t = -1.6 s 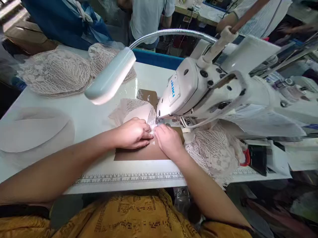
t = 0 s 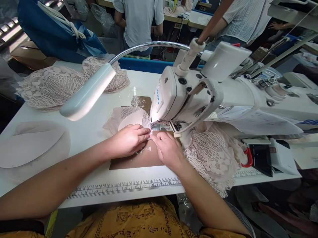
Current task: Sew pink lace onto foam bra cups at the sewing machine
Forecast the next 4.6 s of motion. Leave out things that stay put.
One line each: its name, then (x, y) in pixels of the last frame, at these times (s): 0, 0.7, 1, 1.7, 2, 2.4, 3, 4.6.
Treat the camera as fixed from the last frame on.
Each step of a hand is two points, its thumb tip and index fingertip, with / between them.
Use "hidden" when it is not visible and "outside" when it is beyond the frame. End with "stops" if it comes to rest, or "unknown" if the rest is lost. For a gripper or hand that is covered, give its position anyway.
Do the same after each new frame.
foam bra cup with pink lace: (130, 124) (127, 114) (119, 114) (116, 111) stops
foam bra cup with pink lace: (32, 149) (32, 149) (32, 149) (34, 156) (85, 188) (139, 167) (139, 170) (143, 158)
left hand: (146, 142)/(151, 137) (144, 131)/(146, 122) (139, 126)/(141, 116) (36, 138)/(27, 142) (78, 179)/(79, 171) (136, 152)/(147, 139) (139, 155)/(139, 150) unknown
right hand: (159, 142)/(150, 135) (157, 140)/(150, 133) (156, 140)/(150, 134) (157, 141)/(150, 135) (157, 142)/(150, 136) (156, 149)/(152, 152) (164, 153)/(161, 157) (153, 146)/(151, 146)

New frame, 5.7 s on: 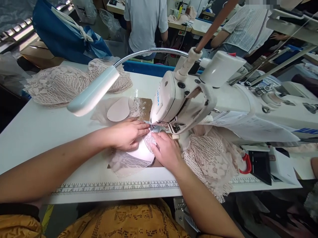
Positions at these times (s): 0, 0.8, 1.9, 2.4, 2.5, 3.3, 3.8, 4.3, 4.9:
foam bra cup with pink lace: (135, 149) (133, 145) (132, 141) (132, 140) (132, 140) (133, 136) (133, 130) stops
left hand: (138, 142)/(150, 132) (146, 144)/(146, 141) (148, 146)/(153, 140) (146, 144)/(153, 137) (147, 143)/(153, 135) (145, 137)/(153, 134) (145, 135)/(150, 129) (144, 136)/(140, 139) (143, 143)/(150, 136)
right hand: (151, 142)/(151, 133) (156, 142)/(149, 137) (158, 139)/(151, 133) (157, 140)/(149, 134) (157, 140)/(150, 133) (157, 140)/(151, 133) (157, 139)/(150, 133) (158, 140)/(150, 138) (157, 143)/(149, 135)

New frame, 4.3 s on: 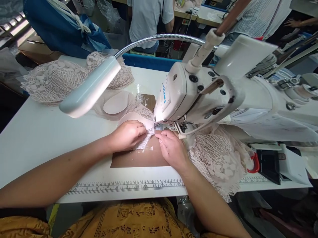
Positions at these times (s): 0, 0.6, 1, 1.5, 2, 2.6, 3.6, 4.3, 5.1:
left hand: (147, 134)/(143, 137) (146, 142)/(154, 134) (144, 145)/(154, 136) (145, 141)/(153, 132) (140, 143)/(150, 144) (139, 144)/(149, 146) (146, 143)/(153, 138) (144, 136)/(153, 130) (144, 139)/(154, 135)
right hand: (161, 139)/(154, 136) (161, 141)/(152, 133) (163, 143)/(153, 134) (163, 141)/(154, 132) (159, 149)/(149, 148) (159, 149)/(150, 148) (158, 150)/(150, 149) (162, 144)/(153, 142) (165, 139)/(155, 132)

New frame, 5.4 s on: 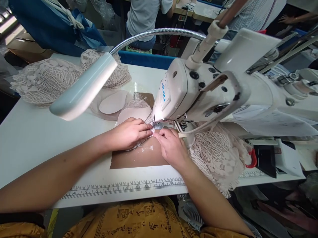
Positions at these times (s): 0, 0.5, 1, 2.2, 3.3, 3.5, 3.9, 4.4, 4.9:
foam bra cup with pink lace: (135, 122) (134, 119) (134, 118) (138, 137) (138, 132) (138, 130) (134, 125) (132, 119) (127, 120)
left hand: (144, 138)/(154, 133) (143, 134)/(153, 128) (144, 131)/(152, 125) (150, 146)/(153, 134) (149, 148)/(153, 135) (149, 148)/(153, 132) (146, 139)/(152, 134) (141, 133)/(150, 129) (141, 132)/(148, 122)
right hand: (162, 140)/(153, 134) (163, 137)/(153, 129) (162, 137)/(152, 131) (159, 140)/(152, 138) (156, 145)/(155, 148) (156, 144)/(155, 147) (159, 142)/(153, 138) (159, 140)/(152, 133) (167, 169)/(154, 160)

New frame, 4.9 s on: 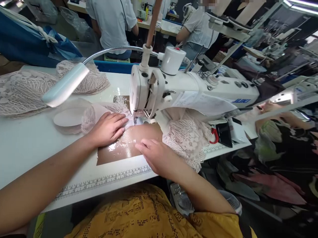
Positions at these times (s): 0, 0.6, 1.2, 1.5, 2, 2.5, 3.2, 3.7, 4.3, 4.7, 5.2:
foam bra cup with pink lace: (108, 119) (102, 120) (99, 120) (102, 121) (102, 121) (102, 121) (102, 121) (102, 121) (110, 144) (114, 150) (115, 158)
bunch of pink lace pieces: (186, 140) (197, 132) (198, 136) (185, 143) (177, 143) (177, 146) (193, 146) (191, 139) stops
small metal thread snips: hidden hidden hidden hidden (199, 129) (210, 136) (228, 150) (188, 166) (149, 149) (141, 136) (130, 130)
left hand: (124, 128)/(129, 120) (120, 124)/(123, 119) (120, 127)/(121, 123) (155, 149)/(163, 136) (169, 139)/(189, 134) (172, 143)/(182, 136) (190, 144)/(207, 129) (144, 154)/(149, 143) (100, 153)/(108, 154) (110, 136)/(115, 120) (119, 138)/(122, 132)
right hand: (148, 153)/(137, 149) (188, 142)/(185, 131) (201, 132)/(204, 117) (199, 140)/(206, 130) (184, 142)/(178, 141) (199, 135)/(192, 135) (229, 154)/(220, 154) (175, 167)/(169, 168) (142, 151)/(140, 154) (134, 140)/(133, 139) (121, 134)/(123, 137)

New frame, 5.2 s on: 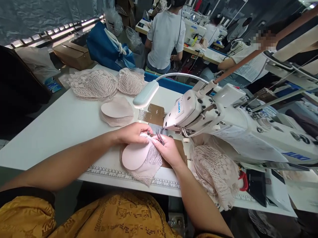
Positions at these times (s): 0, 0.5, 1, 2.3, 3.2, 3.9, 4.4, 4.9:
foam bra cup with pink lace: (141, 159) (139, 156) (140, 157) (144, 159) (147, 148) (145, 136) (145, 135) (144, 132)
small metal thread snips: (160, 139) (162, 138) (153, 139) (164, 143) (168, 146) (162, 145) stops
left hand: (149, 142)/(152, 137) (151, 139)/(150, 141) (153, 141)/(151, 144) (149, 144)/(151, 143) (160, 144)/(161, 139) (155, 138)/(161, 131) (155, 137)/(161, 134) (156, 136)/(161, 130)
right hand: (152, 139)/(151, 143) (162, 140)/(157, 137) (154, 143)/(152, 139) (157, 144)/(161, 146) (166, 146)/(162, 146) (165, 146)/(160, 137) stops

